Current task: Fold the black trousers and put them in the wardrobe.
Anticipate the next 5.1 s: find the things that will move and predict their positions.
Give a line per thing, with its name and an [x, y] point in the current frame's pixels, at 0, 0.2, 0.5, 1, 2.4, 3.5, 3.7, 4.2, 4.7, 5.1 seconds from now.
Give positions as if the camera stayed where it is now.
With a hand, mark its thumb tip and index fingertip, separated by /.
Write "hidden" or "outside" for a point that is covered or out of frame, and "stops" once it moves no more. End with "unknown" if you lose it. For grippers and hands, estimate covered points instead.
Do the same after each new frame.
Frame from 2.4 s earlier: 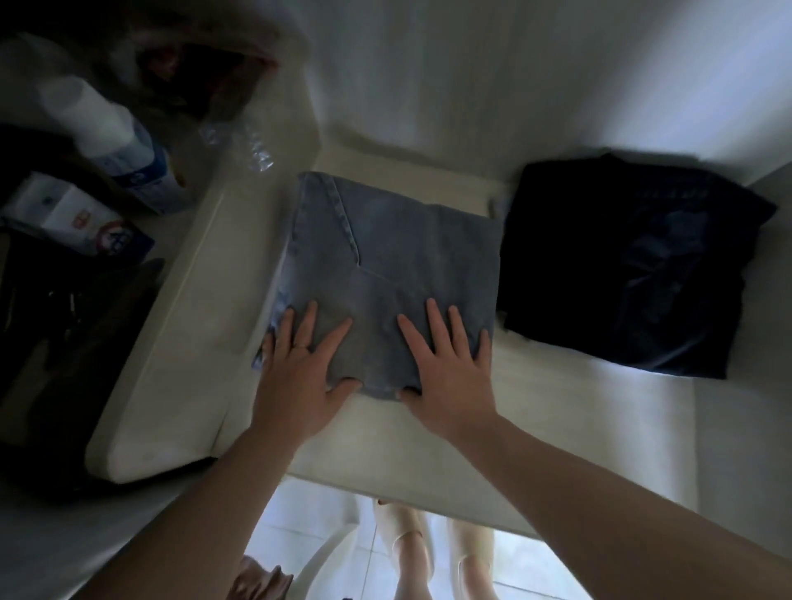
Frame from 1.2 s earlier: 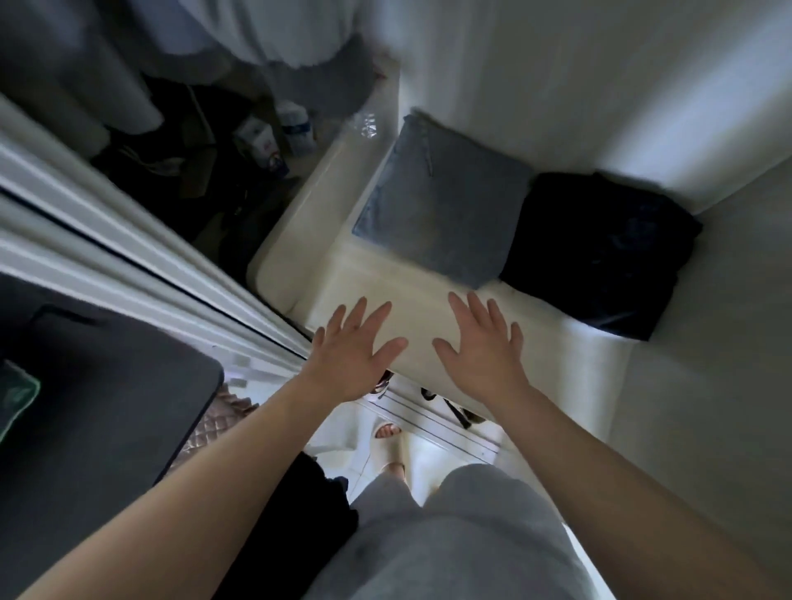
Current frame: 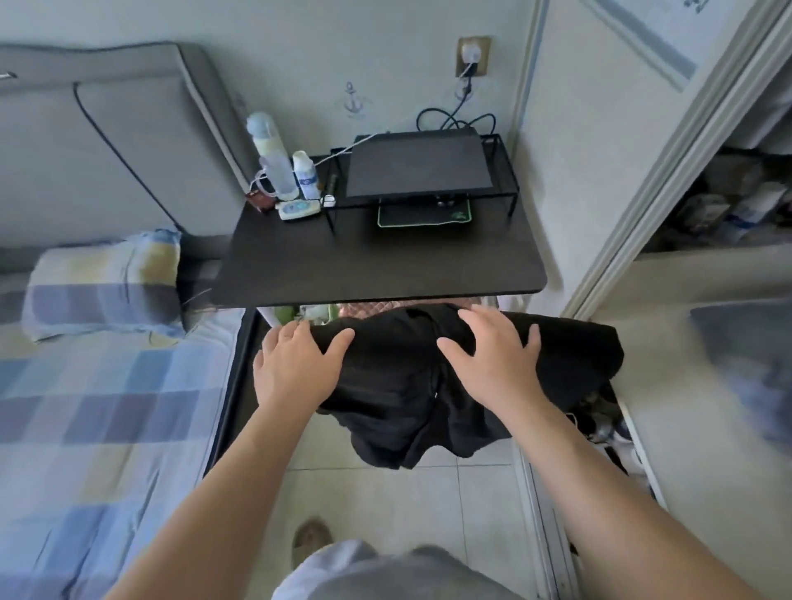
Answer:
black trousers: [402, 384] [402, 382] [409, 383] [418, 381] [384, 335] [242, 121] outside outside outside outside
left hand: [343, 328]/[313, 330] [315, 323]/[320, 333] [309, 325]/[298, 335] [304, 331]/[318, 333] [238, 176]/[267, 185] unknown
right hand: [444, 334]/[460, 309] [419, 313]/[437, 302] [428, 305]/[422, 313] [387, 307]/[383, 317] [406, 350]/[411, 328] unknown

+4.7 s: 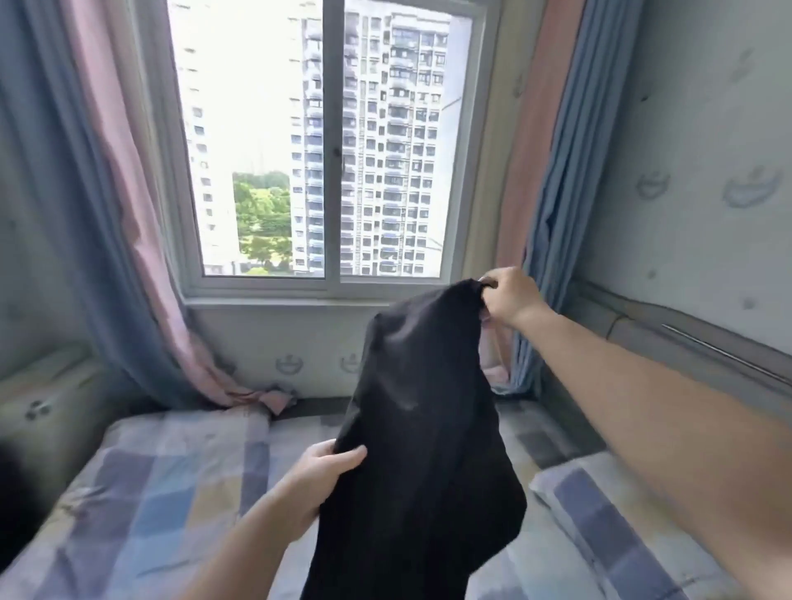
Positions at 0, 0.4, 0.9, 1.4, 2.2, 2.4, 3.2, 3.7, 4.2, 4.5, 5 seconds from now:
black trousers: [421, 452] [403, 582] [454, 567] outside [526, 568] [502, 576] [471, 557] [502, 557] [502, 597] outside [505, 578]
left hand: [367, 456]/[374, 456] [385, 544]/[393, 559] [429, 558]/[442, 551] outside [507, 548]/[512, 552] [486, 512]/[484, 518] [437, 474]/[439, 485] [522, 593]/[504, 581] [472, 524]/[481, 527] [459, 504]/[464, 509] outside/[497, 593]
right hand: [489, 294]/[477, 301] [438, 548]/[437, 536] outside [559, 549]/[541, 535] [527, 508]/[532, 452] [553, 561]/[535, 523] [489, 564]/[483, 559] [511, 467]/[502, 471] [507, 556]/[489, 537] outside [507, 500]/[500, 504]

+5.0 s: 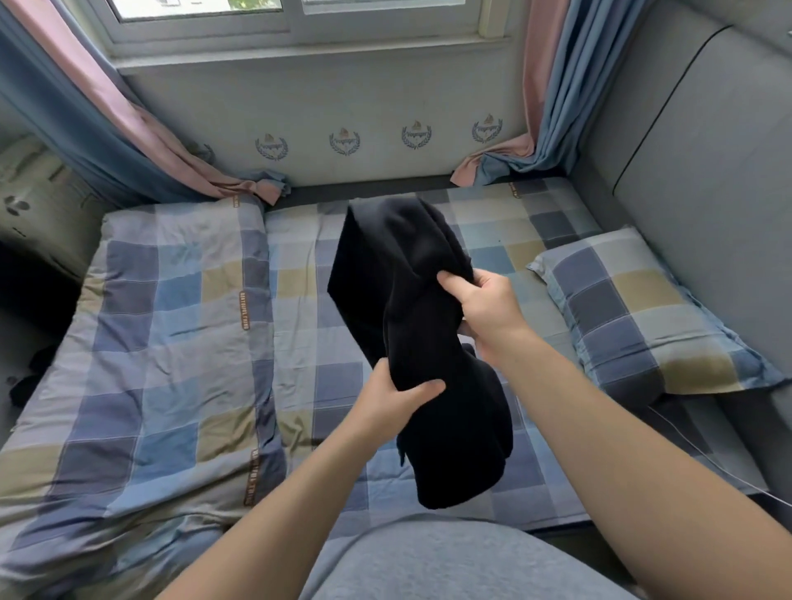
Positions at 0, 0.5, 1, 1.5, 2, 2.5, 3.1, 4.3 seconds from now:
black trousers: [423, 346] [401, 413] [420, 399] [473, 396] [419, 415] [449, 407] [449, 438] [417, 433]
left hand: [443, 378]/[419, 357] [366, 316]/[374, 322] [360, 306]/[351, 318] [431, 331]/[441, 330] [384, 321]/[403, 326] [404, 365]/[404, 348] [370, 388]/[384, 379] [276, 462]/[295, 457]
right hand: [439, 273]/[432, 277] [427, 424]/[428, 357] [433, 350]/[447, 343] [440, 312]/[446, 289] [412, 424]/[413, 404] [460, 329]/[469, 346] [466, 391]/[469, 379] [562, 413]/[563, 408]

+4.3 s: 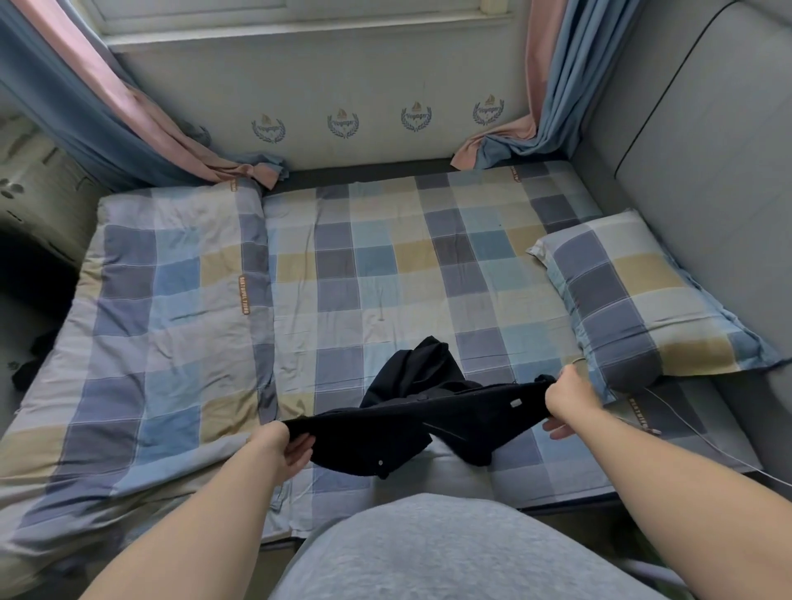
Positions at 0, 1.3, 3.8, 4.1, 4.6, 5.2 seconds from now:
black trousers: [418, 411] [400, 394] [337, 69] [341, 101] [344, 116] outside
left hand: [279, 440]/[297, 435] [280, 367]/[285, 375] outside outside outside outside
right hand: [562, 391]/[563, 387] [531, 349]/[538, 351] outside outside outside unknown

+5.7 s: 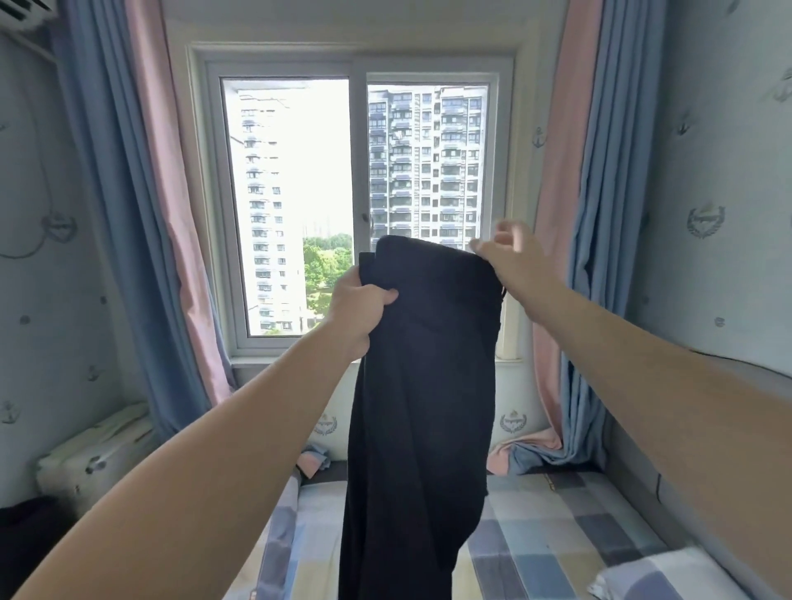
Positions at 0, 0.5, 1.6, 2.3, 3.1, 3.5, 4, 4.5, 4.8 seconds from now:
black trousers: [418, 427] [335, 393] hidden outside outside outside stops
left hand: [396, 296]/[398, 271] [266, 251]/[276, 235] unknown
right hand: [470, 239]/[490, 227] [368, 264]/[371, 269] unknown

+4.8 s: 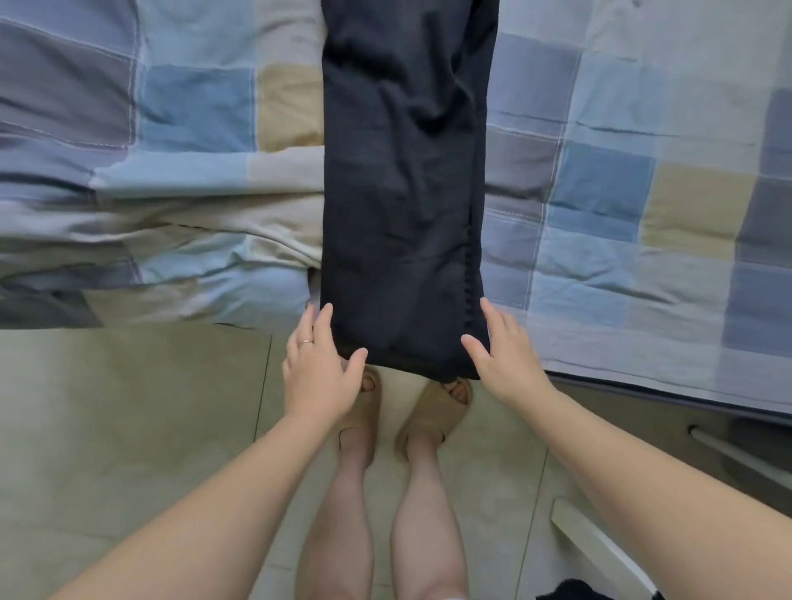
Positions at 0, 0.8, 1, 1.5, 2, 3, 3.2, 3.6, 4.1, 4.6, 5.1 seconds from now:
black trousers: [405, 155] [408, 197] [406, 197] [410, 198] [415, 193] [363, 201] [343, 231] [296, 444] outside [309, 431] [356, 171]
left hand: [361, 348]/[325, 304] [353, 343]/[362, 350] [359, 354]/[370, 355] [380, 377]/[384, 381] [375, 338]/[350, 321] [212, 518]/[207, 513] outside outside outside outside outside
right hand: [466, 334]/[484, 298] [440, 334]/[472, 310] [445, 336]/[467, 323] [441, 333]/[442, 334] [470, 347]/[488, 334] [431, 576]/[439, 520] outside outside outside outside outside

